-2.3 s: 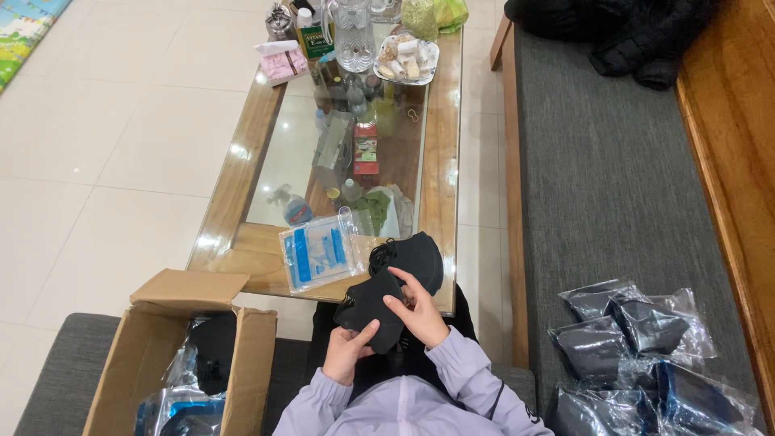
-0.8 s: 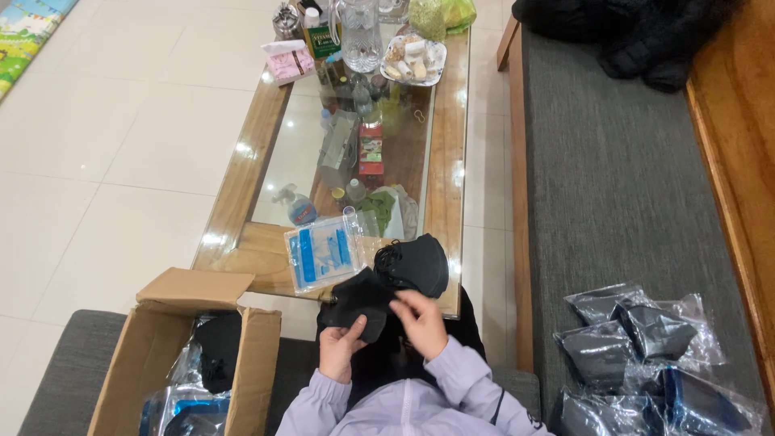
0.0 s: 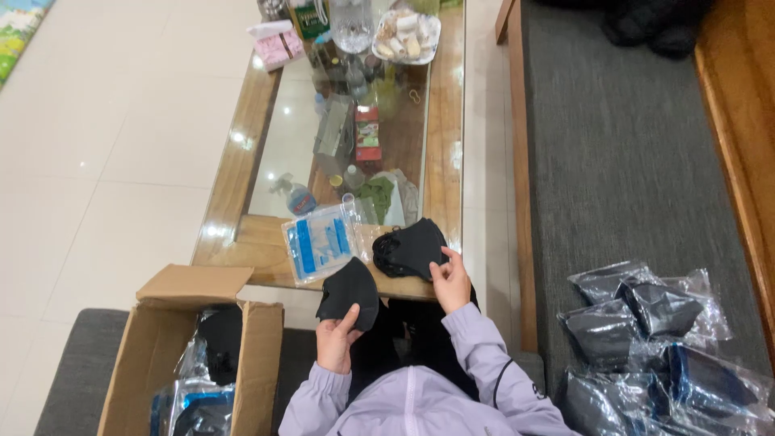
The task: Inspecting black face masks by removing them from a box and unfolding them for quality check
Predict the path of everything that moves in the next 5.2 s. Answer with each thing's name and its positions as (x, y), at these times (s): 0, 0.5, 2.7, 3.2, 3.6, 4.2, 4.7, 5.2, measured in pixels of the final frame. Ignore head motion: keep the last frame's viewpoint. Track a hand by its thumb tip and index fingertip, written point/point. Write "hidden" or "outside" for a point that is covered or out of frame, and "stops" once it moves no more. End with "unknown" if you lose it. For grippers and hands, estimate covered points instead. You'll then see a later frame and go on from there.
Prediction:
black face mask: (350, 293) (354, 293) (378, 321) (389, 328) (385, 329) (415, 245) (415, 249) (413, 254)
left hand: (357, 306)/(356, 301) (363, 306)/(366, 306) (384, 324)/(380, 338) (395, 341)/(393, 343) (392, 334)/(383, 347) (368, 313)/(364, 309) stops
right hand: (434, 263)/(442, 249) (417, 268)/(421, 241) (416, 338)/(420, 319) (406, 309)/(406, 294) (402, 309)/(404, 304) (428, 262)/(431, 253) (433, 261)/(443, 243) (418, 276)/(424, 256)

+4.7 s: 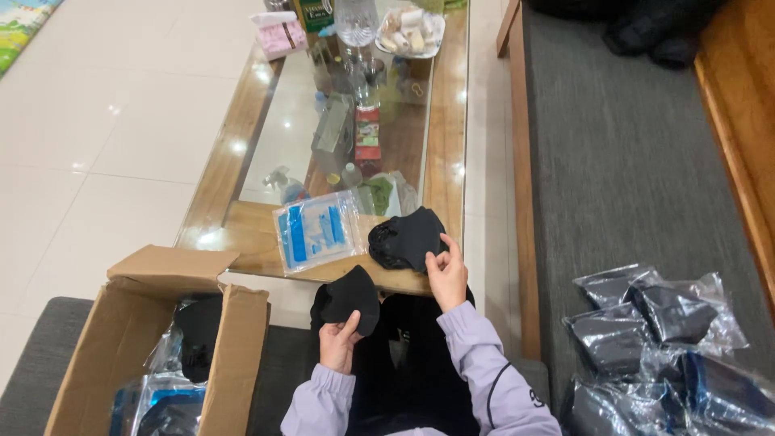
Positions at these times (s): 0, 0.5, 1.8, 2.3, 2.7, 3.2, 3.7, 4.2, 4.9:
black face mask: (349, 299) (349, 294) (357, 298) (350, 286) (362, 286) (410, 237) stops
left hand: (357, 313)/(354, 301) (356, 307)/(358, 298) (370, 309)/(359, 322) (358, 299)/(357, 296) (363, 298)/(357, 293) (359, 300)/(353, 289) (358, 301)/(345, 314) (361, 302)/(362, 305) (364, 304)/(359, 310)
right hand: (430, 253)/(440, 235) (413, 265)/(420, 245) (371, 273)/(367, 269) (366, 298)/(366, 288) (387, 281)/(387, 271) (430, 250)/(441, 232) (429, 252)/(433, 233) (415, 260)/(421, 242) (374, 292)/(371, 272)

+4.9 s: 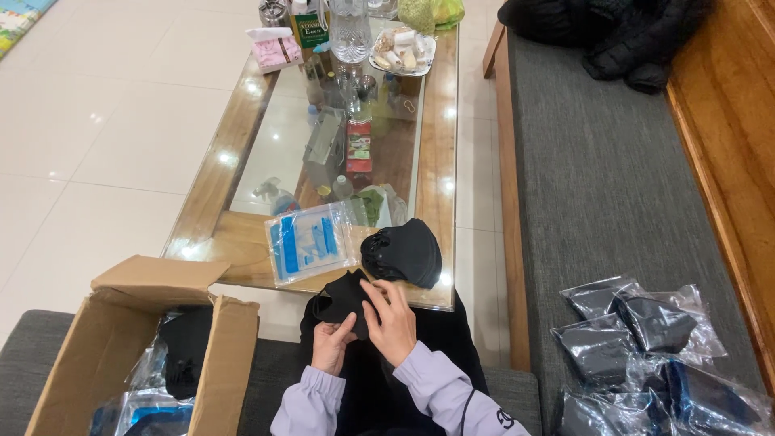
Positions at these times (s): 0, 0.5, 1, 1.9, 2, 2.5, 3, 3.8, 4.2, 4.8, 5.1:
black face mask: (343, 302) (342, 294) (385, 256) (405, 247) (405, 248) (405, 248) (407, 250) hidden hidden hidden hidden
black face mask: hidden hidden (340, 298) (340, 295) (340, 297) (339, 297) (344, 299) (387, 248) (403, 247) (407, 247) (406, 255)
left hand: (355, 315)/(351, 321) (349, 313)/(350, 309) (351, 312)/(347, 305) (350, 312)/(350, 315) (350, 312)/(350, 311) (349, 312)/(341, 325) (355, 315)/(346, 319) (351, 313)/(349, 299) (349, 312)/(349, 300) (351, 311)/(353, 301) (360, 309)/(361, 301)
right hand: (366, 302)/(364, 282) (360, 313)/(357, 301) (394, 271)/(400, 266) (420, 258)/(427, 243) (420, 258)/(427, 243) (420, 259)/(426, 242) (382, 292)/(378, 287) (404, 260)/(411, 248) (423, 254)/(431, 241) (413, 260)/(440, 245) (411, 270)/(437, 254)

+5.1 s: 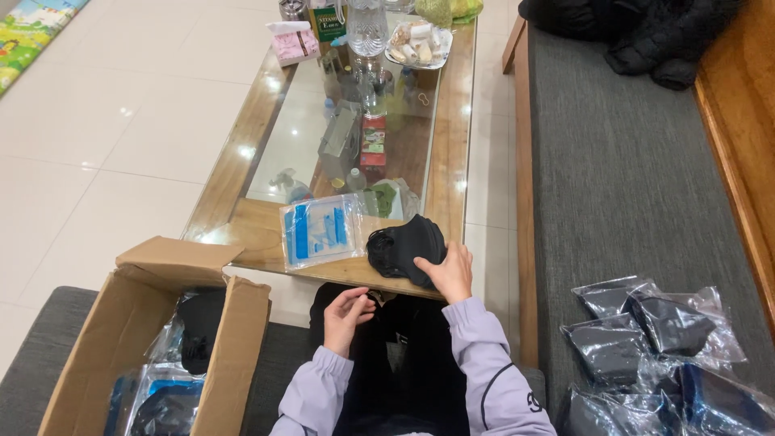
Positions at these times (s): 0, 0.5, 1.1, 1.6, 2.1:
stack of black face masks: (406, 251) (417, 269) (410, 261) (411, 258) (400, 258)
left hand: (365, 297)/(367, 290) (402, 271)/(397, 228) (409, 275)/(412, 238) (410, 273)/(415, 240) (412, 274)/(420, 241)
right hand: (416, 261)/(443, 246) (408, 275)/(429, 242) (420, 276)/(426, 255) (427, 276)/(434, 248) (430, 275)/(432, 253)

